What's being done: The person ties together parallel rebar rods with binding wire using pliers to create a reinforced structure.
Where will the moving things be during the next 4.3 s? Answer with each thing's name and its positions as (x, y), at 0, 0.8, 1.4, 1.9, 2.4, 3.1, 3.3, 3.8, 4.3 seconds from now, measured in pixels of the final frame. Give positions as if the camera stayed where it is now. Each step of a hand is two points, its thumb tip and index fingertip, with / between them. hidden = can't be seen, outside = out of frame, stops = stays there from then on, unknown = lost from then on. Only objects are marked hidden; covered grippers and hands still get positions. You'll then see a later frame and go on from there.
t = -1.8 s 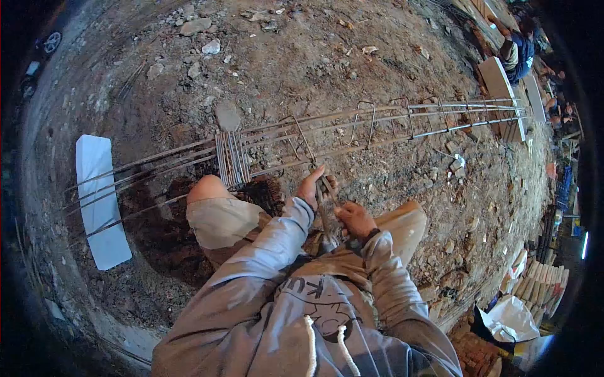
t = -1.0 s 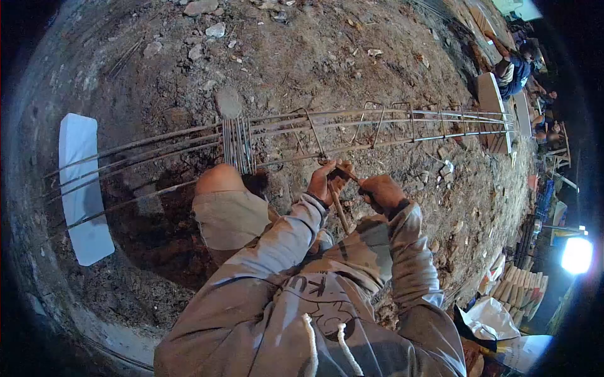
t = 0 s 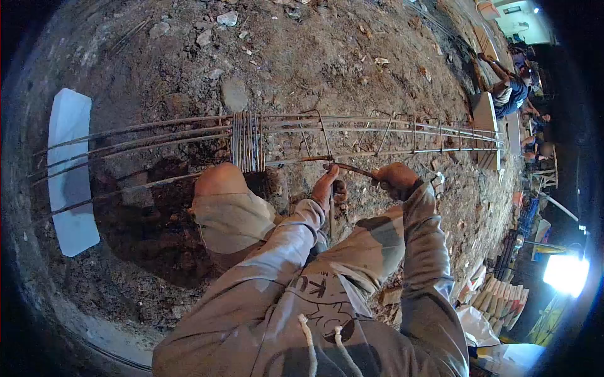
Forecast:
long-handled steel pliers: (345, 173) (347, 190) (342, 198) (344, 198) (333, 194) (342, 196) (332, 197) (332, 202) (329, 202)
left hand: (334, 165)/(342, 173) (335, 167)/(344, 177) (338, 167)/(345, 178) (344, 167)/(347, 173) (341, 175)/(324, 177) (337, 164)/(335, 177) (331, 166)/(321, 177) (344, 164)/(341, 179) (334, 170)/(327, 182)
right hand: (374, 172)/(375, 183) (347, 223)/(364, 201) (337, 227)/(331, 219) (339, 221)/(364, 201) (329, 212)/(334, 217) (341, 221)/(353, 210) (333, 218)/(339, 215) (315, 220)/(310, 227) (328, 219)/(328, 227)

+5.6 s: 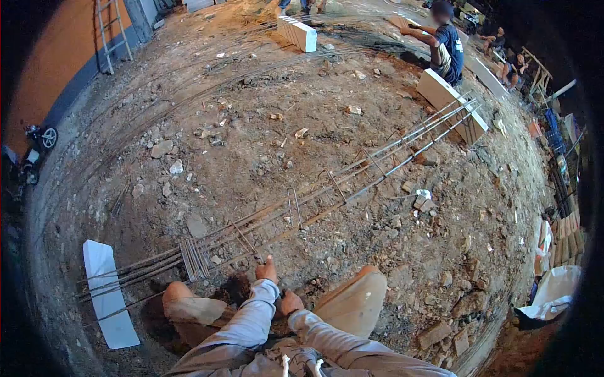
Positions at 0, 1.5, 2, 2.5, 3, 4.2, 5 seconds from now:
long-handled steel pliers: (277, 288) (253, 277) stops
bunch of steel stirrups: (194, 258) (194, 258) (194, 258) (192, 253) (184, 261) (149, 268) (156, 275)
left hand: (270, 256)/(268, 269) (235, 299)/(234, 301) (197, 275)/(196, 274) (198, 260)/(196, 264) (188, 260)/(189, 261) (156, 266)/(145, 261) (174, 276)/(170, 275)
right hand: (274, 297)/(283, 297) (255, 317)/(262, 306) (208, 288)/(212, 288) (203, 265)/(208, 265) (204, 263)/(210, 263) (200, 265)/(204, 266) (209, 285)/(211, 283)

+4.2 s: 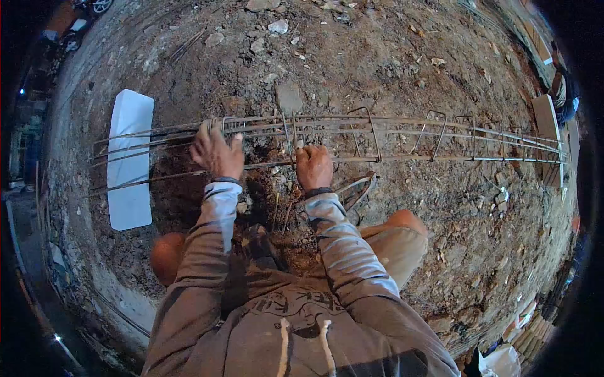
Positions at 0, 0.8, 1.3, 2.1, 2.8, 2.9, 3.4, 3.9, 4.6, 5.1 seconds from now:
rectangular steel stirrup: (291, 138) (299, 140) (299, 137) (296, 132) (296, 130) (297, 130) (297, 131) (297, 131) (308, 138) (307, 135)
left hand: (234, 133)/(219, 121) (249, 153)/(241, 150) (307, 162)/(297, 153) (310, 162)/(310, 155) (312, 153)/(304, 153) (312, 154)/(304, 153) (314, 156)/(308, 153) (314, 156)/(308, 152) (300, 168)/(296, 167) (296, 167)/(300, 171)
right hand: (304, 150)/(307, 153) (304, 181)/(305, 180) (318, 173)/(320, 174) (318, 172)/(317, 168) (309, 168)/(313, 168) (314, 165)/(316, 165) (313, 168)/(315, 165) (308, 171)/(311, 172) (307, 167)/(311, 171) (307, 166)/(312, 168)

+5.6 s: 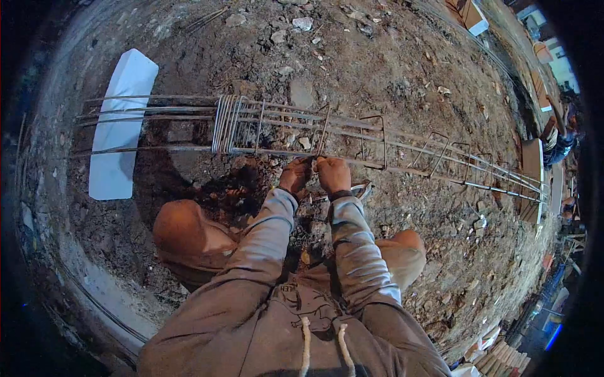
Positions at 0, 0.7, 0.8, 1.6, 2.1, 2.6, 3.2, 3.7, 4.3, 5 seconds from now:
left hand: (300, 161)/(308, 158) (304, 152)/(311, 150) (306, 153)/(313, 153) (311, 146)/(312, 148) (311, 151)/(310, 149) (315, 146)/(315, 151) (313, 148)/(317, 153) (312, 148)/(314, 150) stops
right hand: (319, 160)/(322, 166) (318, 153)/(323, 161) (318, 153)/(324, 162) (317, 155)/(322, 163) (321, 162)/(316, 165) (321, 151)/(315, 165) (322, 150)/(317, 164) (317, 170)/(315, 173) (318, 159)/(328, 159) (313, 160)/(314, 152)

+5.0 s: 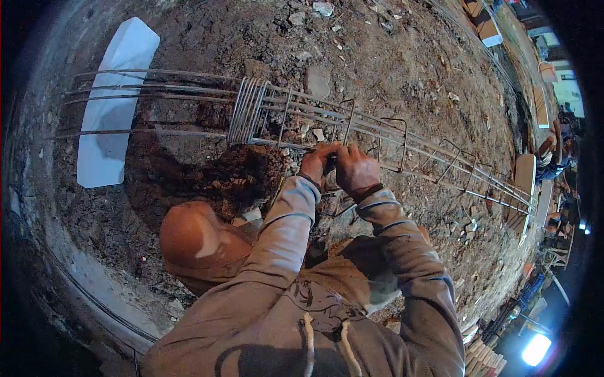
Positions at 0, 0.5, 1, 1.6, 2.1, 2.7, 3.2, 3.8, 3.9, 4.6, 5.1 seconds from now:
long-handled steel pliers: (343, 203) (343, 203) (343, 203) (343, 203) (343, 203) (343, 203) (343, 203) (343, 203) (363, 190) (386, 199) (367, 185)
left hand: (332, 144)/(335, 145) (339, 152)/(339, 151) (339, 148)/(341, 146) (336, 155)/(338, 151) (335, 157)/(338, 147) (331, 145)/(336, 144) (339, 140)/(344, 151) (340, 145)/(341, 154) (340, 146)/(341, 155) (342, 148)/(347, 154) (343, 144)/(348, 151)
right hand: (340, 160)/(342, 152) (340, 151)/(350, 150) (352, 163)/(348, 148) (347, 162)/(342, 152) (344, 164)/(335, 159) (339, 162)/(334, 152) (343, 159)/(346, 150) (368, 174)/(379, 172) (363, 197)/(375, 202) (367, 217)/(367, 215) (386, 225)/(383, 185)

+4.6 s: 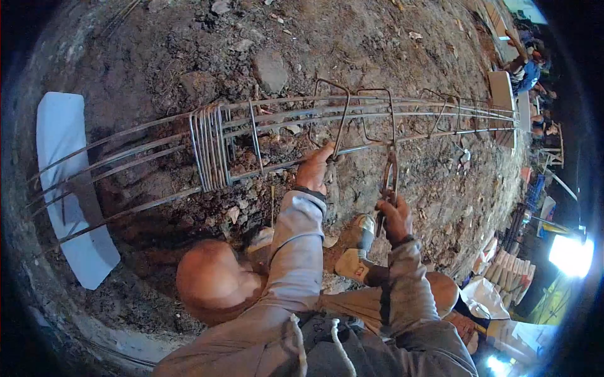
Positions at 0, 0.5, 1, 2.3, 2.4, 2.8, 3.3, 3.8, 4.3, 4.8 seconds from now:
long-handled steel pliers: (390, 179) (374, 188) (373, 181) (361, 188) (359, 189) (353, 201) (353, 201) (356, 205) (353, 202) (362, 213)
left hand: (328, 144)/(335, 147) (331, 142)/(338, 146) (333, 144)/(338, 152) (330, 144)/(336, 144) (330, 143)/(336, 145) (329, 141)/(338, 149) (330, 150)/(353, 161) (338, 154)/(353, 166) (343, 162)/(363, 161) (346, 157)/(348, 178)
right hand: (377, 205)/(375, 201) (404, 220)/(392, 182) (409, 202)/(387, 167) (388, 201)/(395, 183) (384, 208)/(390, 198) (358, 226)/(368, 228) (362, 216)/(349, 224) (363, 233)/(376, 219) (358, 233)/(348, 229) (366, 234)/(384, 220)

